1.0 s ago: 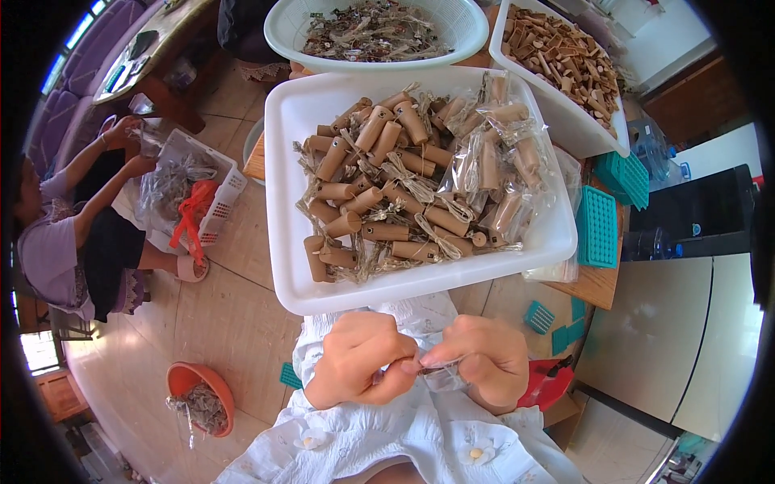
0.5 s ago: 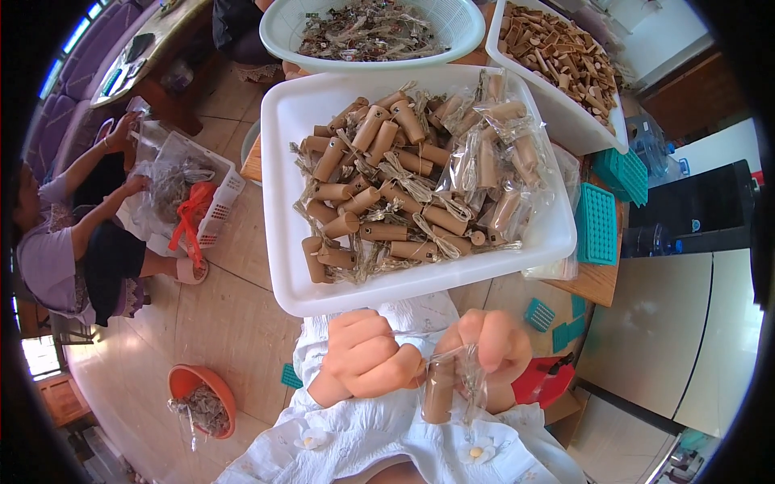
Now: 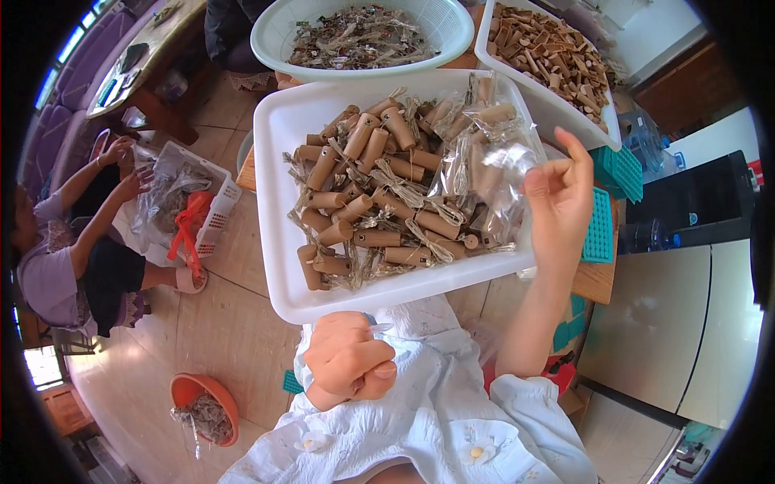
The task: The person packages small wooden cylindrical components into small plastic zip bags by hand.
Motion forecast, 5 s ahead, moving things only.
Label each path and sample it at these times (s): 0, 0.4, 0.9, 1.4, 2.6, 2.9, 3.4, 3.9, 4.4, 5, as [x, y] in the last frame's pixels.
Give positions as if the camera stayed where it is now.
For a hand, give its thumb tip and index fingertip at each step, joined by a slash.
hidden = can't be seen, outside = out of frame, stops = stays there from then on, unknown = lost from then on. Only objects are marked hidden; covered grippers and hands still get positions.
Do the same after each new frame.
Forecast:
small clear plastic zip bag: hidden hidden [555, 267] [575, 272] [442, 364] [446, 360] [422, 339] [392, 338] [344, 324] [424, 333]
wooden cylinder with twine cord: [397, 127] [397, 127] [397, 127] [397, 127] [404, 123] [461, 149] [400, 244] [425, 279] [413, 300] [462, 328]
left hand: [391, 367]/[381, 351] [386, 357]/[383, 353] [378, 391]/[368, 382] [440, 396]/[457, 351] [420, 383]/[425, 363] [424, 383]/[428, 362] [425, 352]/[377, 281] [403, 329]/[403, 312] [371, 335]/[352, 309] [413, 352]/[381, 298]
right hand: [530, 175]/[553, 150] [550, 268]/[563, 242] [573, 269]/[571, 247] [588, 347]/[601, 294] [413, 127]/[418, 98] [462, 143]/[461, 119] [419, 256]/[419, 216] [420, 302]/[441, 266] [421, 323]/[427, 277] [473, 348]/[497, 337]

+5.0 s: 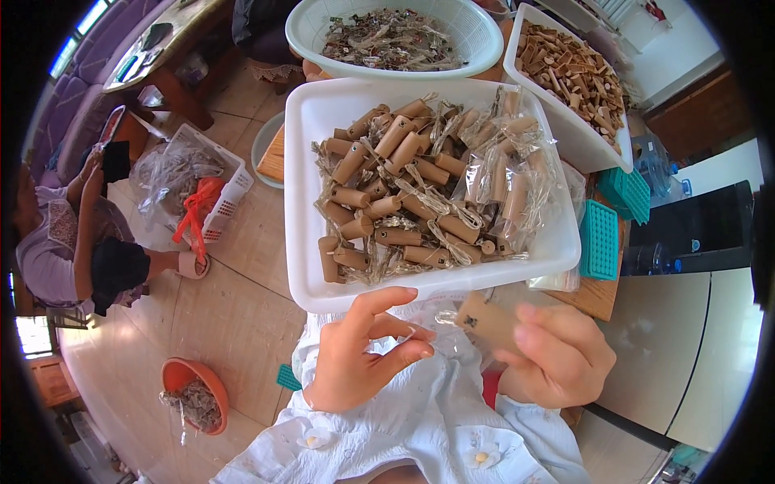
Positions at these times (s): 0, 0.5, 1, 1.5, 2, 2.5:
small clear plastic zip bag: [443, 332] [450, 339] [437, 337] [444, 360] [430, 341] [428, 323]
wooden cylinder with twine cord: [489, 324] [458, 323] [442, 338] [436, 369] [424, 339] [421, 329]
left hand: [430, 349]/[404, 294] [442, 360]/[434, 287] [442, 355]/[440, 286] [436, 356]/[426, 277] [428, 351]/[395, 267] [419, 347]/[387, 283]
right hand: [494, 346]/[524, 333] [476, 335]/[478, 301] [470, 354]/[453, 342] [443, 391]/[427, 339] [437, 365]/[443, 326] [452, 321]/[435, 298]

